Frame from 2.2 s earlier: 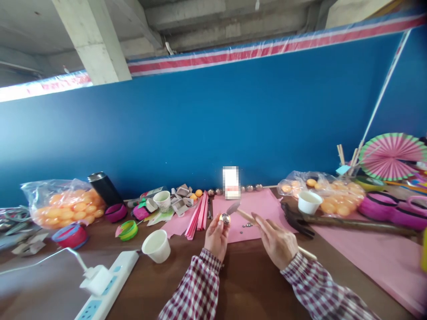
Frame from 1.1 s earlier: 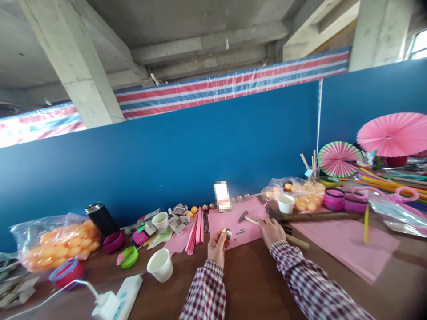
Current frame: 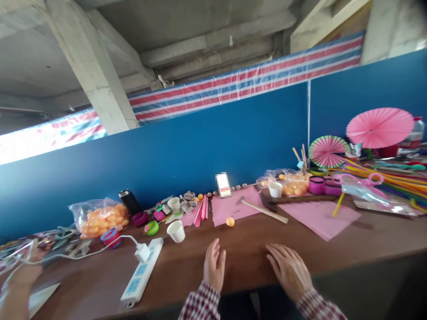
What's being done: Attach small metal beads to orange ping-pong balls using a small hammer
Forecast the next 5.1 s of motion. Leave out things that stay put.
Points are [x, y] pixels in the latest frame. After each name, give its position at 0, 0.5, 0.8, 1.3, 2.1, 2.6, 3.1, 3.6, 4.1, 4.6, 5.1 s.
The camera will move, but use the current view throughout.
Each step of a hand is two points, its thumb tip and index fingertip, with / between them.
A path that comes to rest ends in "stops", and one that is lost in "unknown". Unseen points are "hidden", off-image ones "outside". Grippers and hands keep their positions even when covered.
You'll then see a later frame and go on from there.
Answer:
orange ping-pong ball with metal studs: [230, 221] [230, 221] [230, 221] [229, 226] [231, 229] [231, 228] [228, 229] stops
left hand: [222, 251]/[217, 239] [232, 312]/[230, 289] [218, 254]/[216, 240] [229, 239]/[226, 224] [227, 240]/[227, 224] [228, 239]/[228, 223] [227, 241]/[225, 225] [227, 239]/[225, 223] stops
right hand: [271, 256]/[267, 246] [277, 278]/[270, 259] [247, 230]/[245, 227] [235, 232]/[229, 222] [232, 232]/[230, 223] [231, 233]/[230, 223] [231, 232]/[230, 226] [228, 231]/[232, 229] [228, 232]/[229, 227] stops

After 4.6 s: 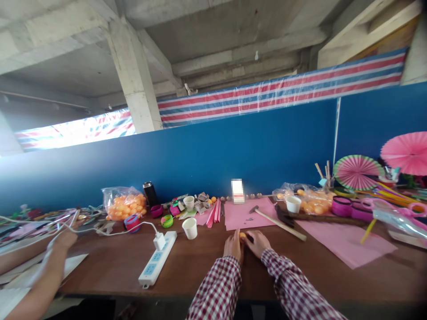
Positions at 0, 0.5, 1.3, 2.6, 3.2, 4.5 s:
left hand: [242, 244]/[239, 229] [241, 243]/[240, 231] [242, 245]/[239, 231] [243, 246]/[242, 234] [245, 247]/[242, 240] [243, 245]/[242, 237]

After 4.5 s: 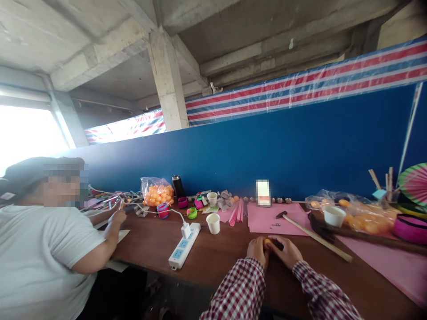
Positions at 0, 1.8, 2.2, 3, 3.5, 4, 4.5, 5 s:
small hammer with light wooden handle: [310, 234] [309, 228] [310, 231] [296, 224] [295, 225] [297, 225] [294, 225] [293, 224]
orange ping-pong ball with metal studs: [268, 243] hidden [256, 218] stops
right hand: [270, 243]/[268, 238] [295, 219]/[288, 215] [296, 220]/[292, 218] [282, 221]/[277, 210] stops

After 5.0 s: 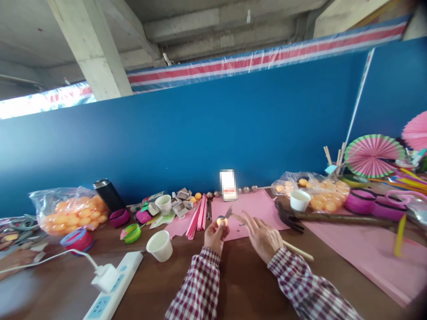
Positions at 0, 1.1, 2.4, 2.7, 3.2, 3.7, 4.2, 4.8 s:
small hammer with light wooden handle: [266, 232] [267, 231] [265, 234] [282, 230] [279, 233] stops
left hand: [224, 221]/[223, 220] [228, 226]/[221, 216] [229, 230]/[223, 221] [229, 227]/[222, 218] [230, 227]/[224, 218] [231, 224]/[226, 220] stops
right hand: [250, 225]/[244, 212] [251, 224]/[246, 213] [249, 226]/[242, 215] [264, 217]/[260, 210] [244, 230]/[236, 225] [243, 232]/[241, 234] [245, 230]/[242, 230] [242, 228]/[241, 228]

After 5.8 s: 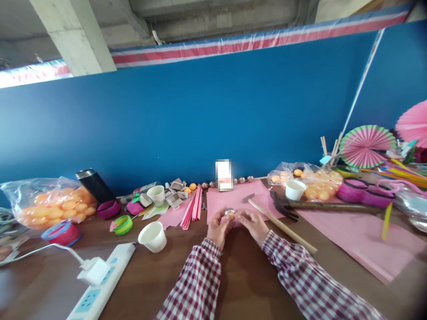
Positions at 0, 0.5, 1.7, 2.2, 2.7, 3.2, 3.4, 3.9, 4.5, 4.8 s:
right hand: [237, 215]/[236, 217] [237, 216]/[234, 218] [236, 217]/[235, 221] [236, 218]/[236, 221] [237, 219]/[232, 212] [236, 219]/[232, 212] [237, 216]/[233, 212] [236, 219]/[234, 214] [253, 210]/[249, 202] [265, 209]/[255, 204]

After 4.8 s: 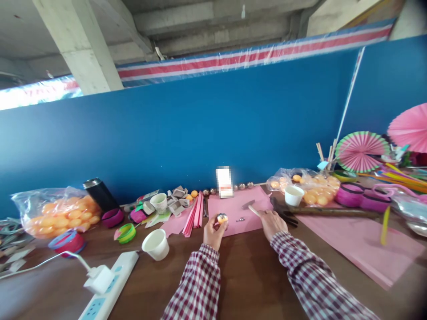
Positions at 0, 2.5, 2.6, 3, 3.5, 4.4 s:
small hammer with light wooden handle: [275, 226] [259, 225] [258, 226] [259, 226] [257, 227] [281, 226]
right hand: [265, 216]/[255, 210] [248, 222]/[239, 207] [247, 224]/[237, 210] [248, 222]/[238, 208] [247, 224]/[236, 210] [261, 211]/[255, 206]

